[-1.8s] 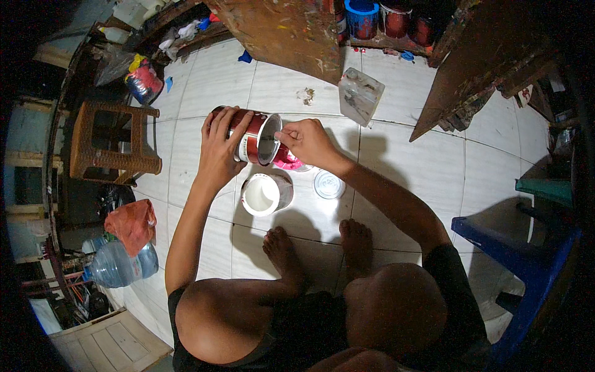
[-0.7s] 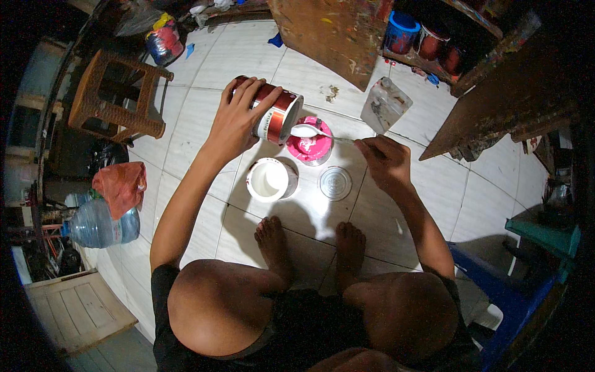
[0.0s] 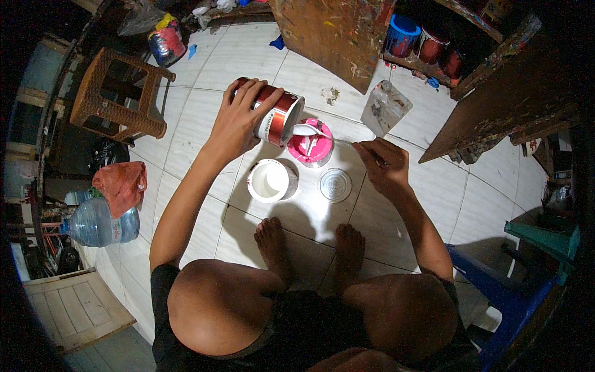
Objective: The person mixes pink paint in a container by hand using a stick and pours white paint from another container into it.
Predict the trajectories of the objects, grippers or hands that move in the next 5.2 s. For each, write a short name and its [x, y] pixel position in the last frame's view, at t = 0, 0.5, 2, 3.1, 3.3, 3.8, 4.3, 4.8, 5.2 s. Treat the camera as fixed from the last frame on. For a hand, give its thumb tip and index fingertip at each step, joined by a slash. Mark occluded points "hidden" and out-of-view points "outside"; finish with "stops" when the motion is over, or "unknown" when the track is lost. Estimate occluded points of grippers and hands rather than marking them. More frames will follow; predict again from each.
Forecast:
red-labelled paint can with grey-white interior: [271, 113] [271, 113] [267, 114] [223, 136] stops
white-streaked paint can with wire handle: [272, 180] [272, 180] [272, 180] [272, 180] [272, 180] [272, 180] [272, 162] [269, 124] [248, 164]
metal spoon coated in white paint: [324, 136] [323, 136] [324, 136] [326, 143] [330, 142] [328, 142] [332, 139] [280, 119] [217, 186]
left hand: [256, 135]/[282, 90] [255, 135]/[281, 89] [261, 146]/[249, 92] [240, 148]/[212, 134] [242, 151]/[215, 141] [260, 202]/[227, 184] [277, 186]/[248, 148] [268, 153]/[262, 101] [252, 190]/[241, 157]
right hand: [356, 148]/[357, 145] [355, 148]/[357, 145] [349, 149]/[350, 146] [354, 154]/[351, 148] [357, 152]/[356, 148] [352, 147]/[353, 144] [359, 139]/[361, 137] [284, 113]/[290, 105] [293, 115]/[298, 99]

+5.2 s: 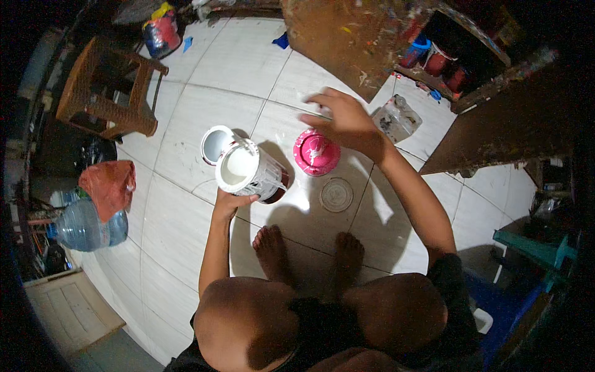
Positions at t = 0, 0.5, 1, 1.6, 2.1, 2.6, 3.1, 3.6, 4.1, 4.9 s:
white-streaked paint can with wire handle: [251, 172] [232, 197] stops
pink paint can: [316, 153] [316, 152] [315, 153] [315, 154] [323, 158] [326, 161] stops
pink-coated stirring stick: hidden hidden [313, 153] [321, 154] [326, 158] [338, 149] [330, 160] [337, 153] [331, 164] [340, 156]
left hand: [253, 200]/[240, 162] [248, 216]/[219, 191] [296, 226]/[267, 204] [328, 175]/[307, 139] [332, 172]/[316, 141] [331, 172]/[318, 142] [330, 167]/[322, 145] [329, 164]/[323, 145] [333, 181]/[321, 144] [336, 179]/[324, 143]
right hand: [304, 124]/[308, 107] [323, 137]/[329, 132] [313, 163]/[310, 156] [322, 151]/[323, 150] [328, 153]/[330, 153] [334, 155]/[340, 156] [336, 160]/[333, 159] [339, 157]/[339, 155] [334, 161]/[337, 160] [336, 155]/[343, 158]

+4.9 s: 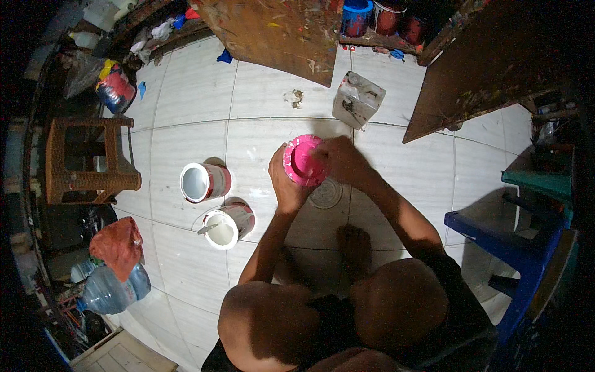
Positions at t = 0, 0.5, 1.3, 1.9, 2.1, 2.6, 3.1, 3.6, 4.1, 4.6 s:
left hand: [319, 176]/[295, 145] [319, 176]/[294, 144] [314, 157]/[303, 147] [312, 163]/[300, 146] [313, 161]/[302, 146] [314, 160]/[305, 148] [315, 160]/[302, 150] [324, 174]/[301, 145] stops
right hand: [308, 156]/[316, 155] [313, 150]/[319, 153] [309, 150]/[316, 149] [309, 159]/[317, 159] [312, 151]/[319, 154] [309, 151]/[314, 152] [308, 161]/[316, 163] [316, 145]/[322, 147] stops

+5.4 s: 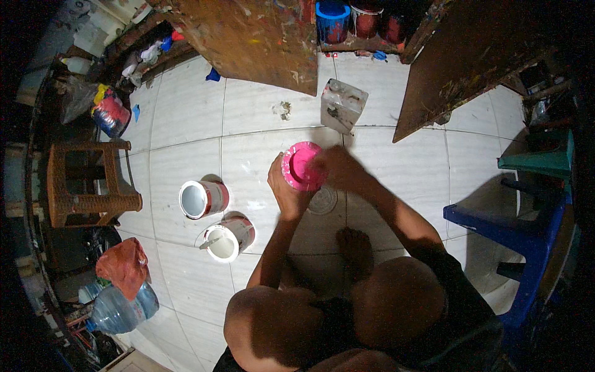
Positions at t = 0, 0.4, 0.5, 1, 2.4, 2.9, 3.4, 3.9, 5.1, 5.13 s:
pink paint can: [304, 167] [305, 165] [304, 166] [304, 167] [303, 166] [307, 167] [305, 167] [290, 167] stops
pink-coated stirring stick: [311, 166] [316, 158] [308, 166] [313, 156] [304, 169] [313, 154] [311, 153] [296, 160] [291, 164] [290, 166]
left hand: [320, 182]/[291, 155] [314, 174]/[291, 155] [316, 176]/[289, 154] [317, 179]/[289, 153] [319, 180]/[293, 153] [319, 180]/[292, 152] [318, 180]/[290, 151] [311, 174]/[284, 156] [307, 179]/[281, 154] [306, 178]/[283, 154]
right hand: [308, 161]/[318, 163] [309, 164]/[318, 163] [310, 162]/[318, 164] [311, 159]/[316, 162] [312, 156]/[317, 160] [314, 166]/[319, 166] [313, 153]/[322, 156] [307, 161]/[306, 155] [295, 169]/[295, 167] [296, 170]/[295, 169]

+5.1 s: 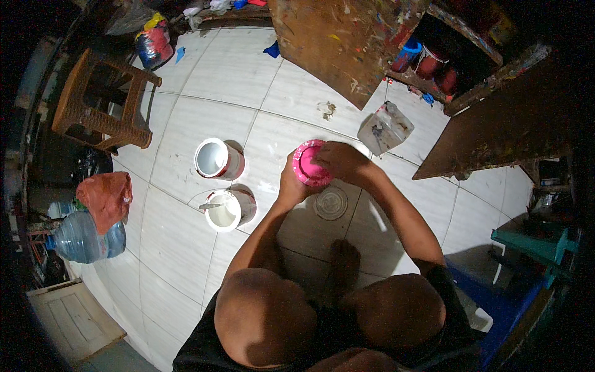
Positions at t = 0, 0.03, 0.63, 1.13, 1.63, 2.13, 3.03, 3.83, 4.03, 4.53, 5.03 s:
pink paint can: [312, 164] [313, 164] [311, 164] [320, 167] [325, 171] stops
pink-coated stirring stick: [315, 161] [314, 163] [317, 163] [317, 170] [326, 184] [341, 168] [339, 168] [348, 164] [343, 170] [339, 171] [337, 182]
left hand: [324, 181]/[309, 149] [324, 180]/[311, 149] [325, 183]/[307, 149] [327, 186]/[313, 148] [333, 183]/[321, 153] [333, 182]/[323, 154] [340, 183]/[328, 155] [338, 182]/[320, 152] [341, 181]/[328, 154] [338, 181]/[323, 153] [338, 184]/[322, 153]
right hand: [318, 167]/[317, 165] [318, 169]/[316, 167] [321, 171]/[324, 168] [324, 180]/[320, 177] [335, 192]/[326, 178] [340, 172]/[339, 170] [345, 164]/[343, 168] [350, 161]/[348, 166] [347, 170]/[347, 175] [341, 175]/[341, 171] [346, 170]/[345, 175]

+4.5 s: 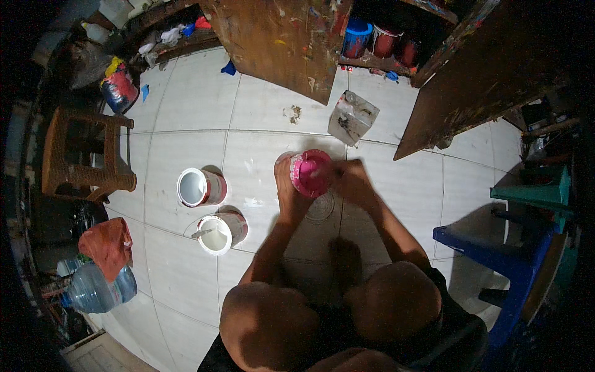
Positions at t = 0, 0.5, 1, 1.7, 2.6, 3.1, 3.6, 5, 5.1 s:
pink paint can: [309, 173] [309, 174] [306, 175] [309, 174] [312, 172] [311, 172] [293, 165] [317, 151] [318, 151]
pink-coated stirring stick: [319, 171] [320, 182] [319, 175] [317, 186] [327, 167] [325, 167] [307, 168] hidden hidden
stained translucent plastic jug: [352, 118] [352, 118] [352, 118] [352, 118] [352, 118] [352, 118] [352, 118] [366, 137] [367, 136]
left hand: [321, 181]/[299, 157] [321, 184]/[298, 157] [318, 180]/[300, 159] [321, 182]/[301, 156] [323, 180]/[305, 157] [323, 179]/[309, 161] [309, 171]/[289, 154] [336, 163]/[296, 141] [337, 163]/[295, 141]
right hand: [320, 175]/[320, 170] [325, 169]/[326, 174] [315, 177]/[322, 181] [317, 179]/[321, 181] [322, 166]/[322, 164] [321, 174]/[321, 175] [354, 131]/[380, 108] [337, 155]/[317, 140] [339, 153]/[321, 137]

